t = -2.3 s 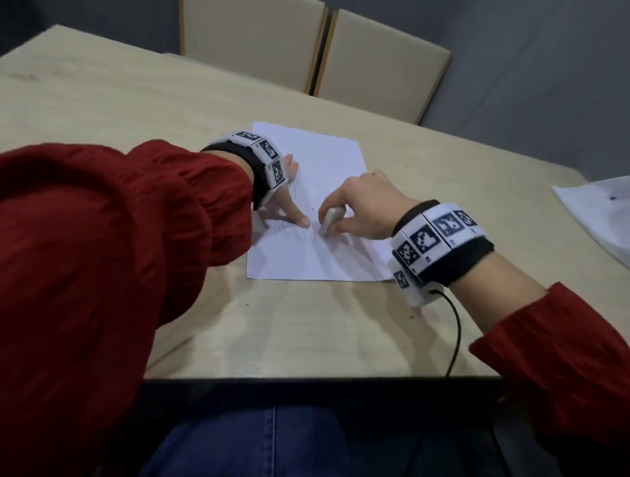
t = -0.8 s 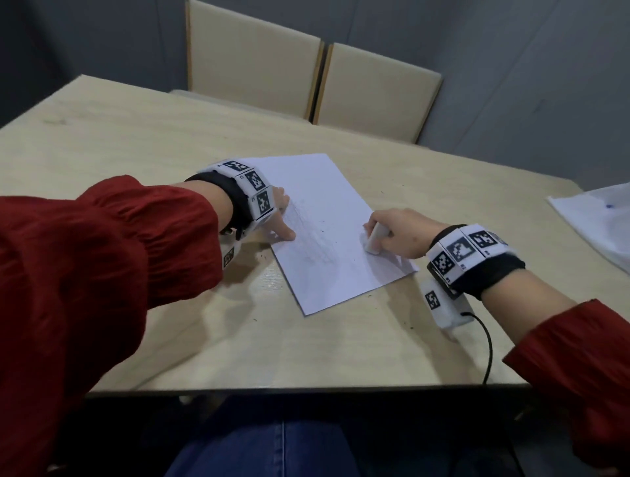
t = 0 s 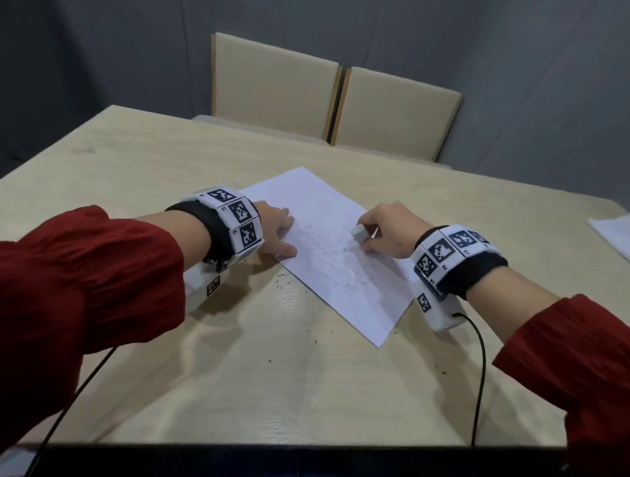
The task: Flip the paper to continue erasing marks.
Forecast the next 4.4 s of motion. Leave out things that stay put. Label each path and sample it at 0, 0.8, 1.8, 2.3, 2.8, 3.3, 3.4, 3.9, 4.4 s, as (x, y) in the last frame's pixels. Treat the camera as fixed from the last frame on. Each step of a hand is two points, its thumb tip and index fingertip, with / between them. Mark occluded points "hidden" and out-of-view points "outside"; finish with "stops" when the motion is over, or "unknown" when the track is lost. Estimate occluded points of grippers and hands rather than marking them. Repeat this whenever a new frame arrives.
white paper sheet with pencil marks: (330, 246) (323, 259) stops
small white eraser: (361, 233) (318, 218) (306, 238) (309, 226) (310, 225) (307, 239) (303, 224) (315, 234) (321, 247)
left hand: (298, 245)/(283, 221) (308, 268)/(303, 210) (308, 271)/(309, 220) (308, 272)/(311, 215) (307, 270)/(309, 213) (307, 274)/(308, 213) (304, 270)/(306, 225) (305, 274)/(307, 210) (305, 272)/(302, 205)
right hand: (364, 239)/(369, 241) (317, 223)/(312, 220) (305, 247)/(299, 243) (311, 238)/(303, 236) (311, 237)/(303, 233) (304, 254)/(294, 245) (301, 237)/(289, 228) (314, 245)/(309, 241) (317, 256)/(314, 252)

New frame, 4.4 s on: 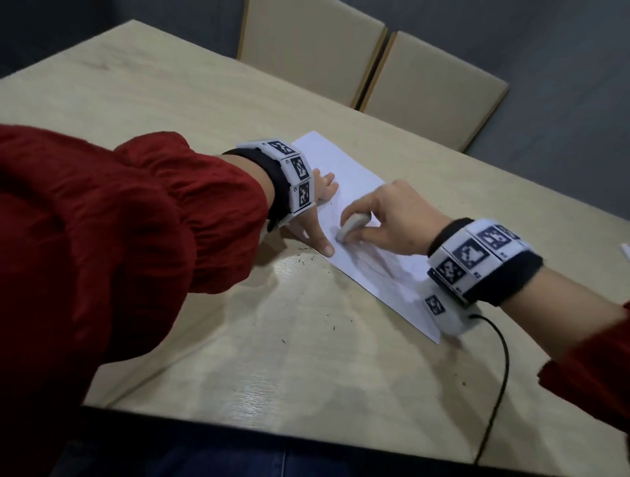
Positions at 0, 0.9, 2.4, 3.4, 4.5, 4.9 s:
white paper sheet with pencil marks: (360, 250) (360, 250) (336, 256) (325, 308) (353, 291) (353, 291)
small white eraser: (352, 225) (346, 218) (408, 265) (381, 230) (352, 181) (345, 182)
left hand: (328, 250)/(334, 175) (328, 250)/(337, 186) (267, 239)/(278, 236) (329, 273)/(332, 238) (329, 254)/(325, 178) (330, 253)/(329, 173)
right hand: (345, 235)/(342, 230) (341, 223)/(333, 218) (416, 274)/(410, 276) (385, 234)/(379, 226) (361, 179)/(348, 181) (349, 191)/(340, 188)

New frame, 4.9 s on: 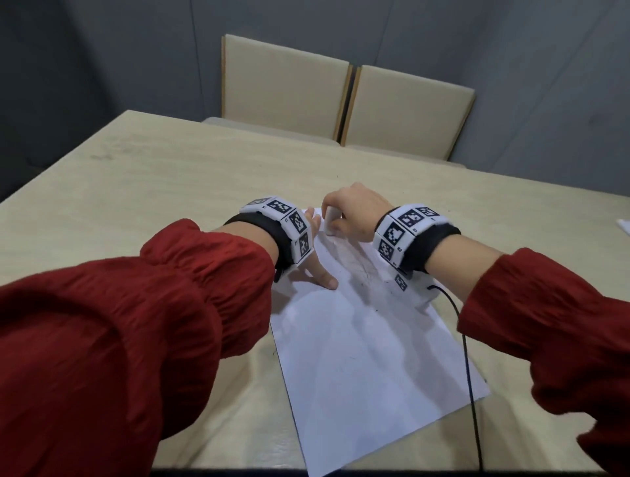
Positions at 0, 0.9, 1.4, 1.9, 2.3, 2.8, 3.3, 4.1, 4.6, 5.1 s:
small white eraser: (332, 215) (329, 219) (339, 239) (348, 253) (347, 248) (356, 256) (360, 260) (352, 245) (358, 248) (386, 269)
left hand: (330, 283)/(317, 209) (338, 290)/(313, 229) (338, 294)/(312, 231) (344, 293)/(306, 236) (344, 294)/(306, 237) (337, 279)/(310, 231) (341, 289)/(303, 244) (344, 289)/(309, 227) (341, 288)/(306, 229) (346, 285)/(312, 217)
right hand: (337, 222)/(328, 221) (330, 219)/(327, 221) (338, 239)/(334, 239) (345, 252)/(339, 250) (343, 248)/(339, 247) (349, 256)/(346, 254) (356, 257)/(350, 260) (349, 246)/(344, 245) (356, 251)/(349, 250) (383, 275)/(379, 266)

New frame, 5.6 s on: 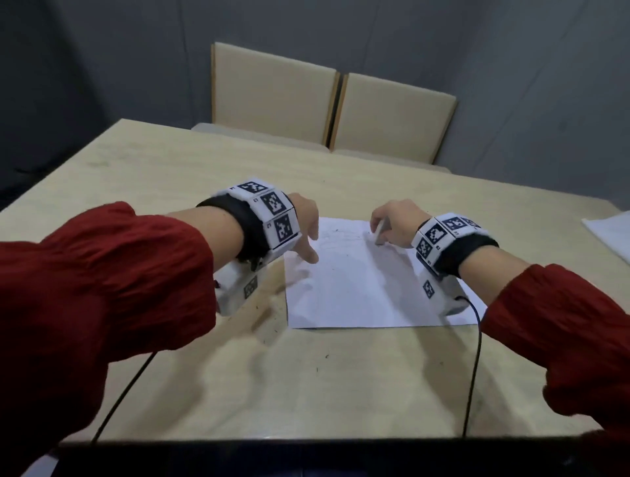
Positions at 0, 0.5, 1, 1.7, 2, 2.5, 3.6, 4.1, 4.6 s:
white paper sheet with pencil marks: (372, 275) (377, 291) stops
small white eraser: (380, 230) (360, 229) (346, 242) (343, 241) (346, 236) (334, 259) (335, 269) (358, 245) (389, 230)
left hand: (317, 254)/(309, 231) (330, 285)/(317, 249) (338, 304)/(316, 246) (335, 304)/(321, 232) (336, 304)/(322, 230) (334, 303)/(324, 227) (328, 274)/(323, 228) (335, 299)/(321, 229) (332, 301)/(318, 225)
right hand: (382, 239)/(376, 231) (351, 237)/(354, 230) (341, 251)/(346, 248) (339, 245)/(346, 248) (340, 243)/(346, 246) (331, 267)/(338, 270) (329, 276)/(341, 285) (350, 251)/(358, 253) (384, 235)/(388, 236)

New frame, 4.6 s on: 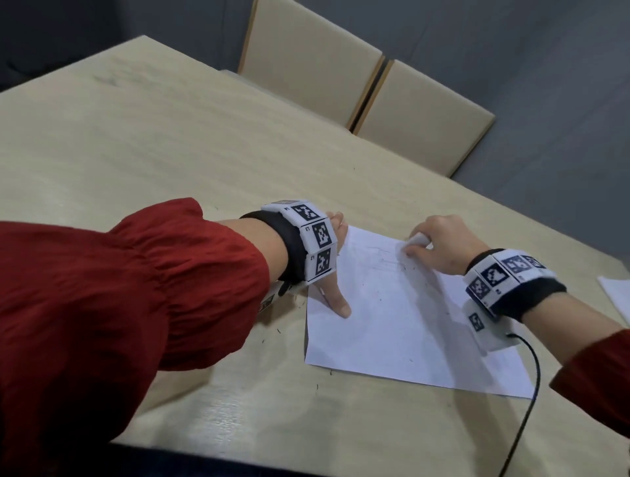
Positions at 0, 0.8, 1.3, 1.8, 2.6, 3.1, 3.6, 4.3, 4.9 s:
white paper sheet with pencil marks: (404, 307) (402, 312) (413, 301) (468, 180) (505, 163) (453, 278) (421, 298) (390, 288) (390, 288)
small white eraser: (416, 242) (440, 300) (450, 273) (455, 253) (521, 226) (493, 259) (426, 273) (402, 248) (374, 266)
left hand: (341, 306)/(341, 217) (337, 276)/(330, 227) (359, 252)/(353, 214) (375, 185)/(369, 169) (379, 157)/(375, 150) (369, 221)/(361, 190) (344, 238)/(346, 191) (352, 311)/(347, 234) (374, 328)/(331, 243)
right hand: (410, 247)/(413, 248) (434, 309)/(433, 310) (437, 277)/(437, 280) (443, 246)/(433, 250) (503, 219)/(504, 221) (484, 254)/(478, 263) (420, 283)/(416, 273) (399, 255)/(392, 248) (380, 276)/(371, 271)

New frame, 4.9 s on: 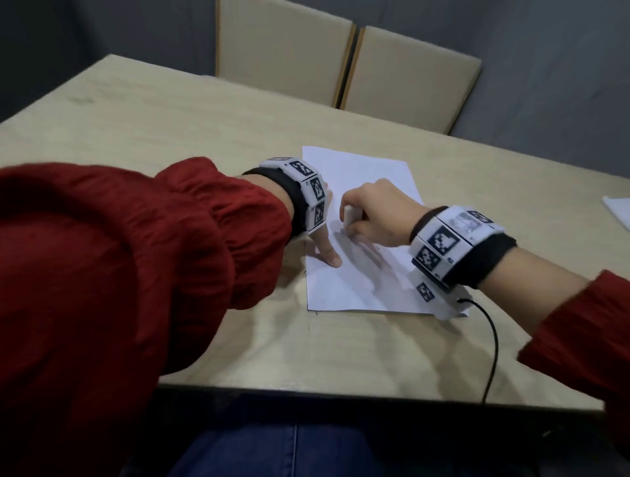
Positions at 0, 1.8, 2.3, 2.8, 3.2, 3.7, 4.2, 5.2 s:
small white eraser: (351, 217) (357, 227) (365, 242) (361, 229) (377, 248) (376, 225) (378, 224) (385, 244)
right hand: (358, 225)/(349, 224) (361, 239)/(353, 236) (365, 256)/(356, 250) (359, 240)/(351, 233) (368, 254)/(362, 249) (366, 236)/(365, 230) (370, 236)/(369, 228) (375, 259)/(375, 253)

